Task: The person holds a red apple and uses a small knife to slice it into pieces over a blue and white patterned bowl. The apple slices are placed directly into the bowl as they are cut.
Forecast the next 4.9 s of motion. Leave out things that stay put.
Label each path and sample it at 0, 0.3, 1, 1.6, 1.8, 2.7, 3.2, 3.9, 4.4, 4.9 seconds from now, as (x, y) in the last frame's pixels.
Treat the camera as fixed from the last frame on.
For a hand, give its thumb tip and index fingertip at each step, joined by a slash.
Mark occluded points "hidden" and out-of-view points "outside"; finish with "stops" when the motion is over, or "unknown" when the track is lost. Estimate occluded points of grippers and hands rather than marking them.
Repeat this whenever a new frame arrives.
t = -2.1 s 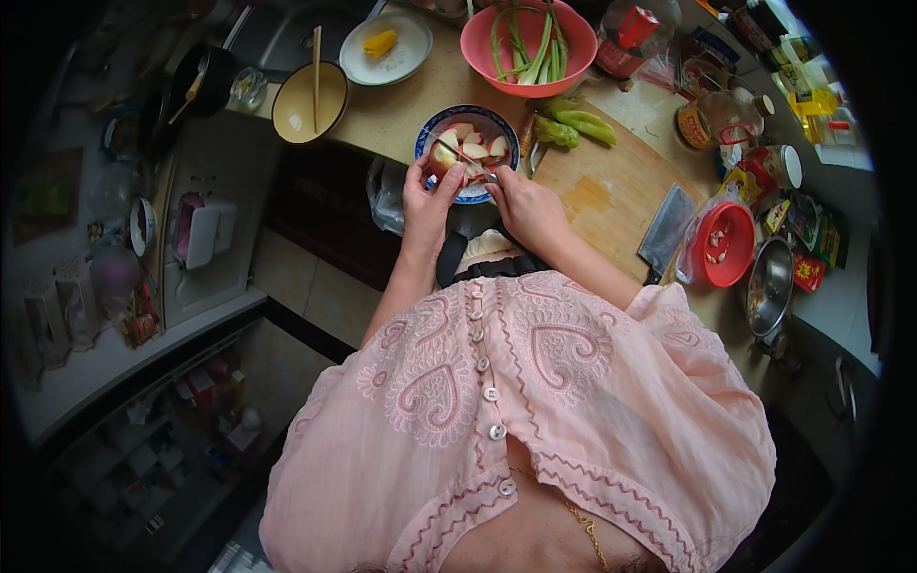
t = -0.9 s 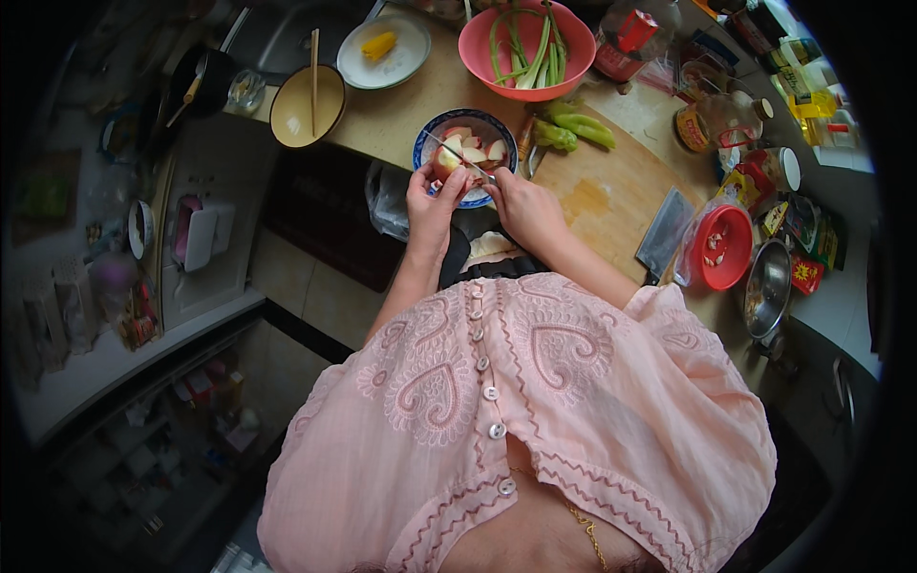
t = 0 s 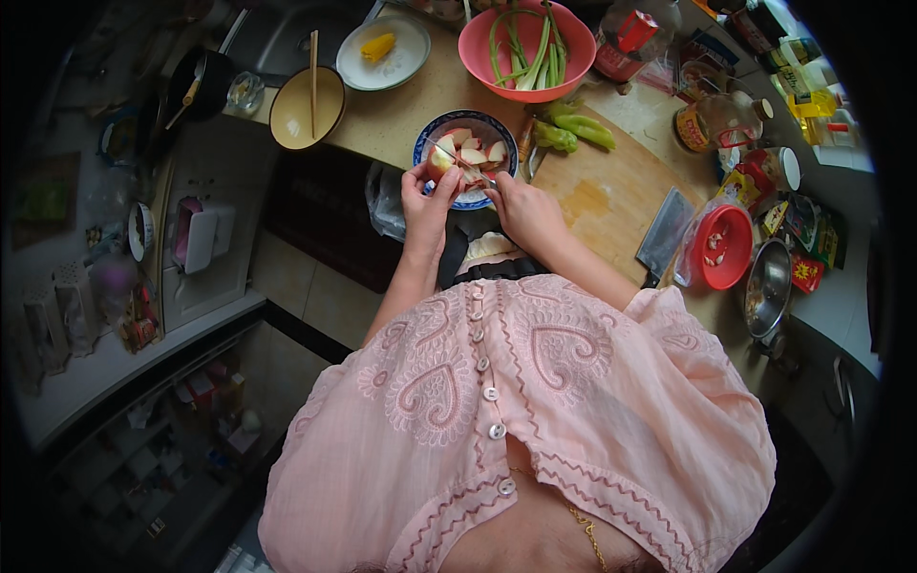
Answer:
small knife: (468, 168) (469, 168) (472, 166) (471, 168) (473, 168) (485, 149) (481, 156) stops
left hand: (453, 171)/(433, 162) (457, 171)/(437, 163) (458, 168)/(438, 160) (453, 169)/(435, 163) (453, 167)/(439, 161) (440, 168)/(441, 158) (442, 168)/(440, 155) (448, 169)/(448, 152) stops
right hand: (489, 191)/(504, 189) (490, 191)/(506, 190) (491, 187)/(507, 187) (489, 189)/(506, 189) (490, 188)/(507, 188) (499, 173)/(500, 194) (500, 175)/(493, 201) stops

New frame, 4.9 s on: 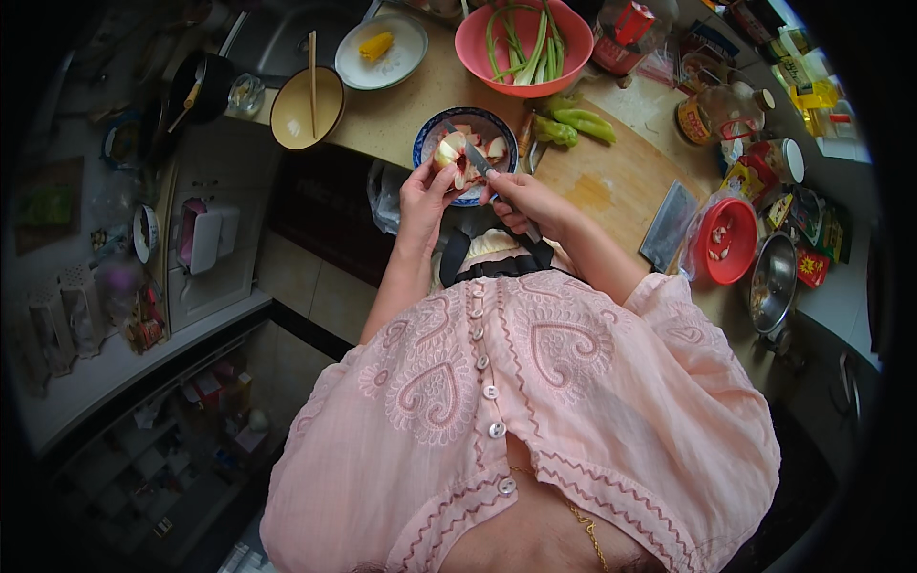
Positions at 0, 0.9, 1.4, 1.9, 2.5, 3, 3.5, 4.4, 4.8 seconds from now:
left hand: (452, 168)/(451, 151) (450, 168)/(426, 154) (464, 172)/(434, 152) (466, 174)/(438, 153) (462, 176)/(442, 154) (462, 173)/(440, 158) (470, 170)/(446, 156) (462, 168)/(448, 157) (451, 173)/(444, 151)
right hand: (490, 173)/(486, 201) (489, 186)/(506, 186) (487, 187)/(504, 185) (484, 187)/(499, 190) (484, 186)/(487, 197) (488, 187)/(506, 185) (494, 185)/(510, 182) (490, 180)/(508, 178) (491, 185)/(508, 186)

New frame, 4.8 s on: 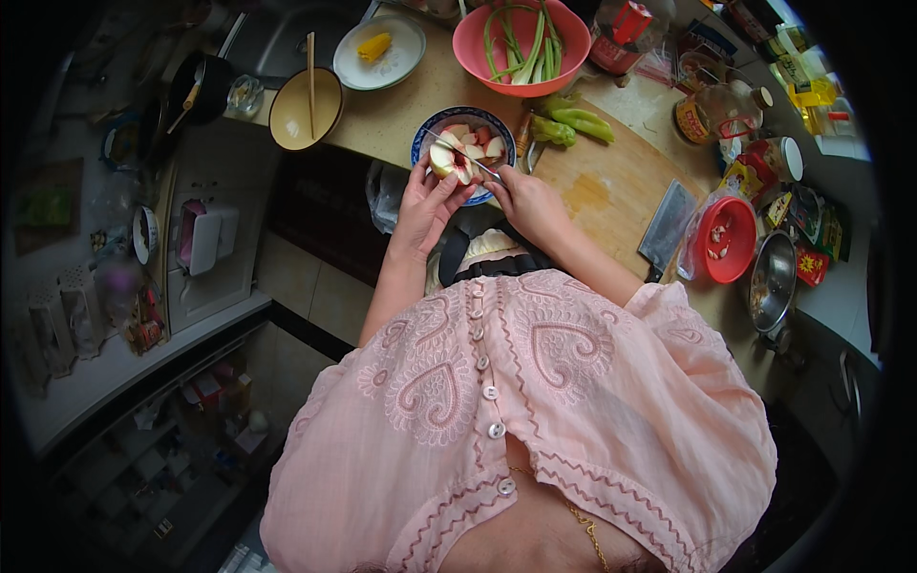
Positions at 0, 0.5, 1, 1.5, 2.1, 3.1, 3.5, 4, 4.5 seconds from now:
left hand: (449, 173)/(442, 151) (427, 165)/(441, 157) (441, 170)/(441, 161) (455, 171)/(440, 159) (458, 168)/(439, 159) (455, 168)/(444, 165) stops

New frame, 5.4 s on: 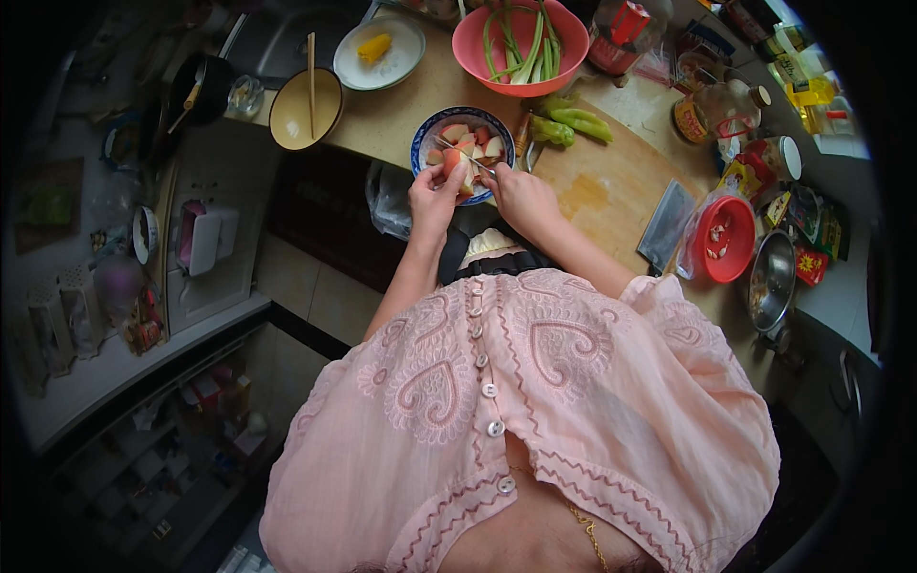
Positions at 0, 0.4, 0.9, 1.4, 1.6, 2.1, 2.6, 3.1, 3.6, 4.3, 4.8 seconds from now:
red apple: (456, 168) (455, 172) (447, 171) (441, 170) (441, 168) (443, 170) (459, 171) (449, 166) (450, 168) (440, 169) (437, 170)
left hand: (458, 165)/(454, 166) (447, 165)/(452, 159) (449, 172)/(449, 158) (447, 170)/(436, 162) (457, 172)/(426, 155) (465, 176)/(425, 152) (481, 177)/(445, 160) (468, 172)/(436, 161) (466, 171)/(436, 162) (440, 177)/(445, 157) (436, 177)/(436, 159)

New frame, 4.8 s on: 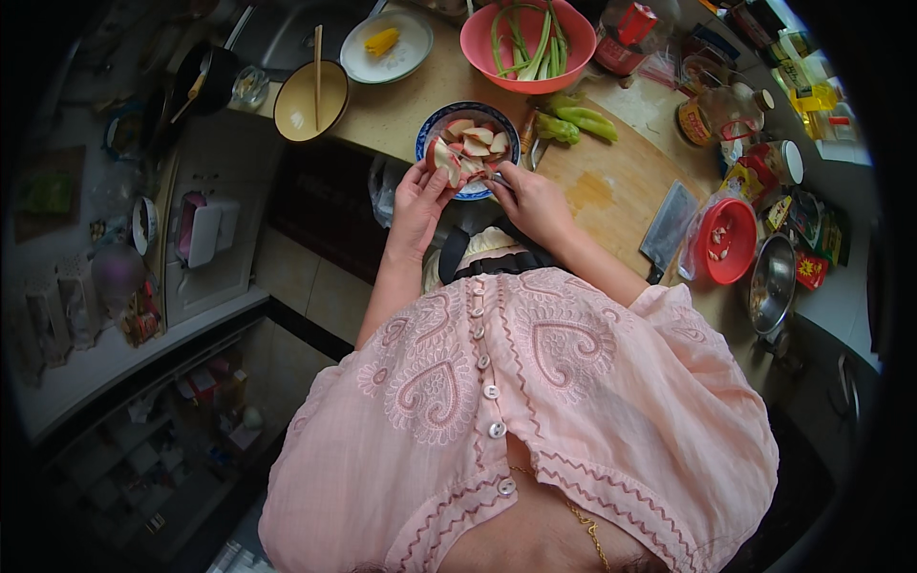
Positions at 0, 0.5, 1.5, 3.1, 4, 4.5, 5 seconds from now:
red apple: (443, 163) (446, 157) (447, 159) (457, 165) (452, 165) (457, 163) (466, 159)
left hand: (442, 170)/(442, 153) (449, 166)/(441, 152) (452, 158)/(445, 152) (453, 159)/(453, 158) (452, 160)/(449, 159) (455, 161)/(451, 160) (472, 164)/(458, 160)

